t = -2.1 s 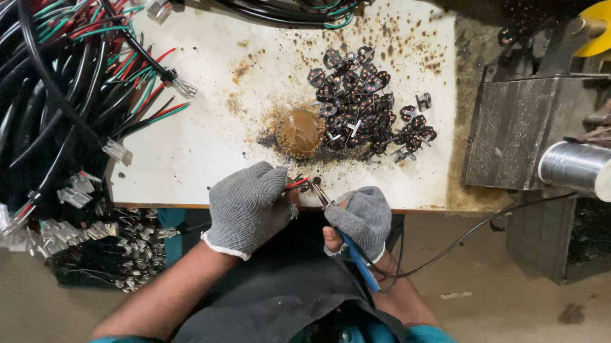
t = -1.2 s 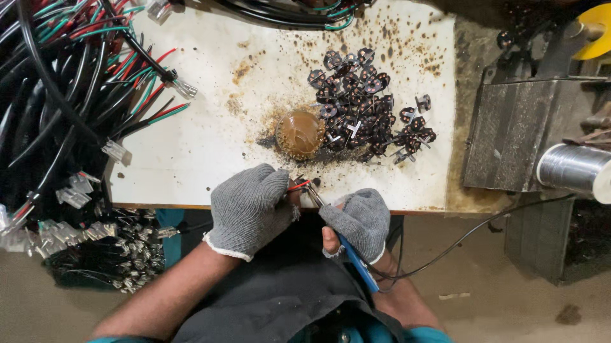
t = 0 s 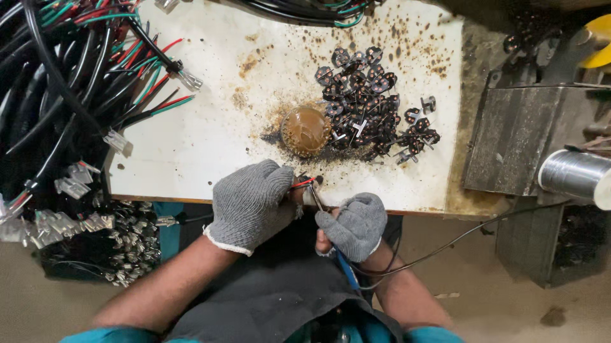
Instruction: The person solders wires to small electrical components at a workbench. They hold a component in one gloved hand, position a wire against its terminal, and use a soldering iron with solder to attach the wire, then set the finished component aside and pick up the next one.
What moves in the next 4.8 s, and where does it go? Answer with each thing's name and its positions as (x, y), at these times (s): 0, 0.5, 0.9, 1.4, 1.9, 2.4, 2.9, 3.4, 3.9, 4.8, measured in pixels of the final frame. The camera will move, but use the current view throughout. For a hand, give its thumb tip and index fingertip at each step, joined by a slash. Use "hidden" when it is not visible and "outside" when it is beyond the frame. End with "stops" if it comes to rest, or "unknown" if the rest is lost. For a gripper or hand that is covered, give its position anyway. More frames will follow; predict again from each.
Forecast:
blue-handled soldering iron: (336, 243) (335, 238) (358, 219) (348, 185) (339, 186) (342, 182) (346, 191) (351, 198) (357, 186) (341, 192)
black cable with colored wires: (282, 190) (280, 186) (288, 185) (277, 172) (279, 176) (280, 172) (268, 191) (271, 188) (272, 185) (242, 129)
small round black component: (303, 178) (301, 175) (305, 175) (294, 163) (295, 166) (295, 164) (296, 164) (294, 154) (298, 155) (255, 89)
left hand: (296, 188)/(283, 191) (297, 185)/(283, 187) (302, 184)/(286, 184) (291, 171)/(278, 173) (292, 179)/(280, 175) (290, 178)/(278, 174) (291, 193)/(288, 182) (292, 194)/(289, 191) (294, 195)/(291, 187) (265, 133)/(256, 129)
right hand: (317, 229)/(314, 218) (320, 228)/(316, 215) (341, 201)/(349, 188) (324, 170)/(340, 157) (308, 178)/(310, 170) (308, 172)/(322, 161) (295, 187)/(303, 182) (304, 189)/(314, 192) (311, 184)/(350, 154) (310, 168)/(317, 170)

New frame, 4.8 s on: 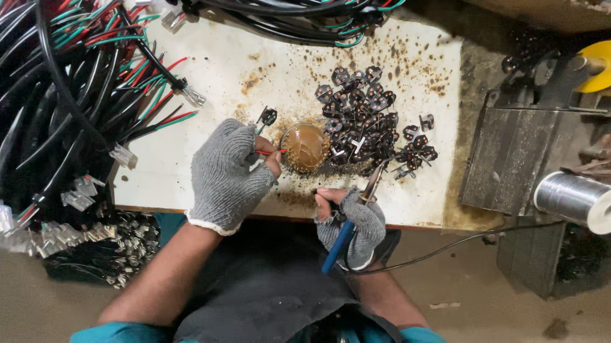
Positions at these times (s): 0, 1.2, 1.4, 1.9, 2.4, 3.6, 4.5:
blue-handled soldering iron: (352, 219) (357, 216) (330, 207) (336, 208) (333, 212) (331, 250) (334, 250)
black cable with colored wires: (254, 155) (287, 219) (284, 209) (283, 199) stops
small round black component: (268, 116) (319, 197) (304, 202) (302, 189) stops
left hand: (277, 159)/(268, 155) (298, 234)/(292, 224) (289, 229)/(286, 222) (296, 202)/(288, 195) (294, 193)/(287, 192) (299, 202)/(289, 199) (298, 201)/(290, 199)
right hand: (320, 193)/(328, 197) (318, 205)/(341, 196) (312, 200)/(306, 189) (301, 202)/(313, 185) (299, 199)/(310, 185) (316, 235)/(315, 226) (323, 236)/(318, 226)

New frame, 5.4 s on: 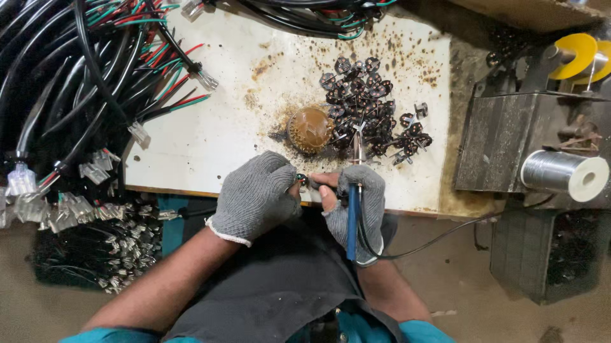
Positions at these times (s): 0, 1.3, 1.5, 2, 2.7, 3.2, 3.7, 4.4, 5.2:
blue-handled soldering iron: (354, 195) (320, 215) (329, 211) (323, 211) (322, 215) (315, 210) (359, 209) (409, 180) (345, 199)
black cable with colored wires: (284, 187) (284, 185) (284, 185) (284, 185) (284, 184) (282, 181) (270, 150) hidden hidden
small round black component: (302, 179) (298, 180) (300, 179) (299, 179) (298, 179) (295, 174) (330, 113) hidden hidden
left hand: (298, 184)/(289, 182) (291, 187)/(286, 186) (291, 188)/(286, 185) (289, 184)/(284, 184) (289, 186)/(284, 185) (286, 182)/(283, 179) (267, 154)/(265, 141) (282, 219)/(295, 193) (276, 220)/(288, 201)
right hand: (324, 188)/(324, 176) (305, 204)/(295, 191) (302, 198)/(301, 190) (314, 196)/(302, 178) (303, 201)/(304, 205) (298, 197)/(298, 196) (330, 192)/(327, 178) (383, 153)/(401, 151) (297, 201)/(320, 196)

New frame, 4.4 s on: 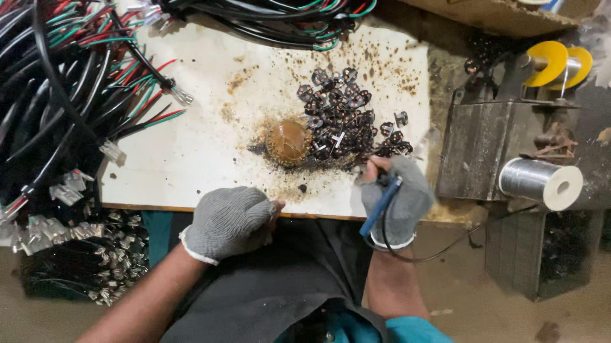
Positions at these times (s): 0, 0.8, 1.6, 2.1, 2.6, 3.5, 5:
blue-handled soldering iron: (394, 188) (332, 207) (348, 207) (321, 197) (358, 213) (356, 232) (356, 234)
black cable with colored wires: (56, 86) (56, 86) (56, 86) (51, 69) (238, 199) (266, 230) (268, 225)
small round black component: hidden (286, 206) (287, 192) stops
left hand: (270, 229)/(282, 203) (264, 229)/(276, 210) (289, 207)/(289, 181) (67, 89)/(6, 43) (221, 216)/(222, 202) (288, 241)/(288, 215) (286, 224)/(282, 221)
right hand: (369, 161)/(386, 159) (284, 211)/(307, 205) (311, 197)/(337, 186) (285, 191)/(302, 185) (310, 214)/(351, 195) (305, 224)/(311, 218) (308, 227)/(312, 223)

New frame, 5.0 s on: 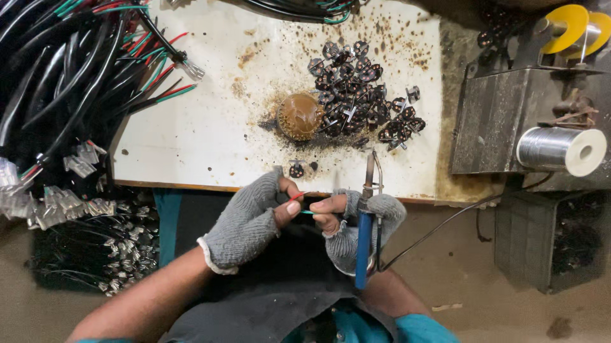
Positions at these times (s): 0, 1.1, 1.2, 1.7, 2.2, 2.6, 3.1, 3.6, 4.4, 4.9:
blue-handled soldering iron: (366, 217) (358, 213) (357, 209) (351, 213) (367, 194) (341, 195) (334, 194) (359, 186) (343, 223) (335, 231)
black cable with colored wires: (277, 208) (269, 217) (268, 218) (270, 212) (276, 193) (257, 151) (259, 155) (268, 185) stops
left hand: (294, 208)/(290, 206) (297, 230)/(291, 220) (297, 229)/(292, 219) (286, 223)/(286, 215) (302, 188)/(297, 184) (283, 149)/(272, 145) (282, 158)/(277, 149) (282, 188)/(281, 183) stops
right hand: (317, 211)/(320, 207) (306, 223)/(318, 214) (307, 219)/(316, 210) (303, 221)/(313, 214) (315, 191)/(360, 170) (311, 175)/(315, 173) (308, 184)/(313, 183) (318, 194)/(326, 182) (322, 215)/(328, 200) (319, 220)/(316, 205)

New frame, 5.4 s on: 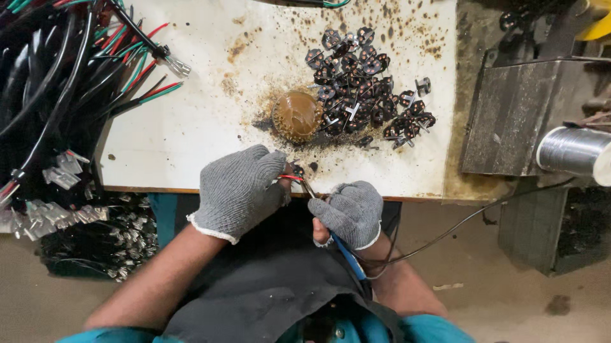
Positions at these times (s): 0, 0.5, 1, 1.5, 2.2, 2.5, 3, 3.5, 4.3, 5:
blue-handled soldering iron: (336, 236) (335, 238) (342, 227) (335, 234) (336, 231) (353, 199) (345, 187) (344, 195) (317, 206) (348, 200)
left hand: (287, 178)/(280, 175) (288, 182)/(283, 172) (288, 180)/(284, 174) (287, 183)/(283, 176) (285, 187)/(284, 176) (287, 182)/(285, 173) (286, 181)/(283, 174) (286, 185)/(286, 175) (287, 183)/(282, 172) (285, 192)/(283, 188)
right hand: (316, 219)/(311, 206) (317, 222)/(309, 208) (322, 211)/(321, 196) (318, 220)/(316, 206) (317, 215)/(314, 202) (327, 204)/(338, 181) (312, 177)/(317, 167) (311, 181)/(312, 174) (302, 207)/(295, 182) (296, 206)/(315, 189)

